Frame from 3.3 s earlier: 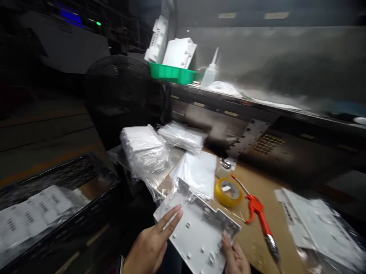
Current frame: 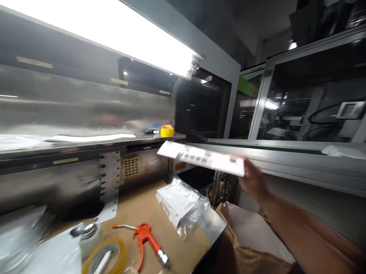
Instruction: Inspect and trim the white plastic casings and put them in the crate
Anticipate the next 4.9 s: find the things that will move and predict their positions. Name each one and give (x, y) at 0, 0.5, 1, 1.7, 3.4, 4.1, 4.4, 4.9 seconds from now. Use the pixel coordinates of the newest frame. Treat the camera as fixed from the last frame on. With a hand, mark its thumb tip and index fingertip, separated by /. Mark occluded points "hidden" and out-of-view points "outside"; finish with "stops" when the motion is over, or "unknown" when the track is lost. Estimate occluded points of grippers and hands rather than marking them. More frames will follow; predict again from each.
white plastic casing: (201, 158) outside outside outside hidden outside outside outside
small white trimming pad: (103, 262) (103, 262) (103, 262) (103, 262) (103, 251) outside hidden outside
right hand: (232, 166)/(227, 158) outside outside outside (92, 268)/(94, 254) outside unknown

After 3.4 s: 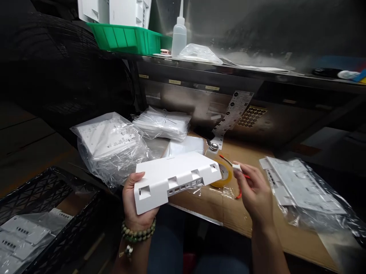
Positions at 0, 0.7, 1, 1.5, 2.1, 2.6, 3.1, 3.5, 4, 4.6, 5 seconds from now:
white plastic casing: hidden (178, 184) (179, 182) (180, 179) (193, 193) (194, 192) (200, 192) (214, 196) (216, 196) (209, 182) (210, 185)
small white trimming pad: (237, 167) (190, 199) (185, 201) (256, 207) (246, 201) (245, 199) (261, 196) (263, 201) (264, 198) (203, 201) (247, 193)
right hand: (234, 172)/(232, 165) (197, 204)/(194, 198) (192, 206)/(187, 201) (253, 208)/(255, 206) (244, 201)/(238, 196) (247, 200)/(239, 195) (270, 197)/(257, 195) (269, 197)/(257, 200) (270, 195)/(259, 200) (207, 206)/(204, 201) (247, 196)/(243, 191)

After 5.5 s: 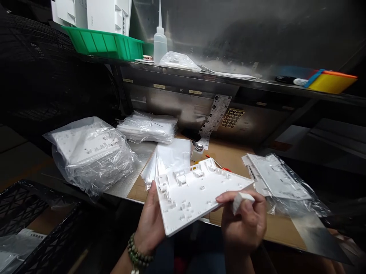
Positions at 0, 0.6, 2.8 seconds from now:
white plastic casing: (197, 193) (180, 176) hidden
small white trimming pad: (242, 200) (169, 218) (228, 181)
left hand: (156, 180)/(185, 179) (175, 181)/(182, 166) unknown
right hand: (245, 200)/(242, 196) (175, 222)/(168, 217) (230, 183)/(228, 180)

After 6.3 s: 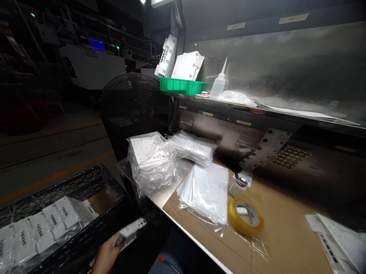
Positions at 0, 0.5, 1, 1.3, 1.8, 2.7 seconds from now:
white plastic casing: (127, 234) (144, 237) (168, 240) (223, 249) (281, 266) outside

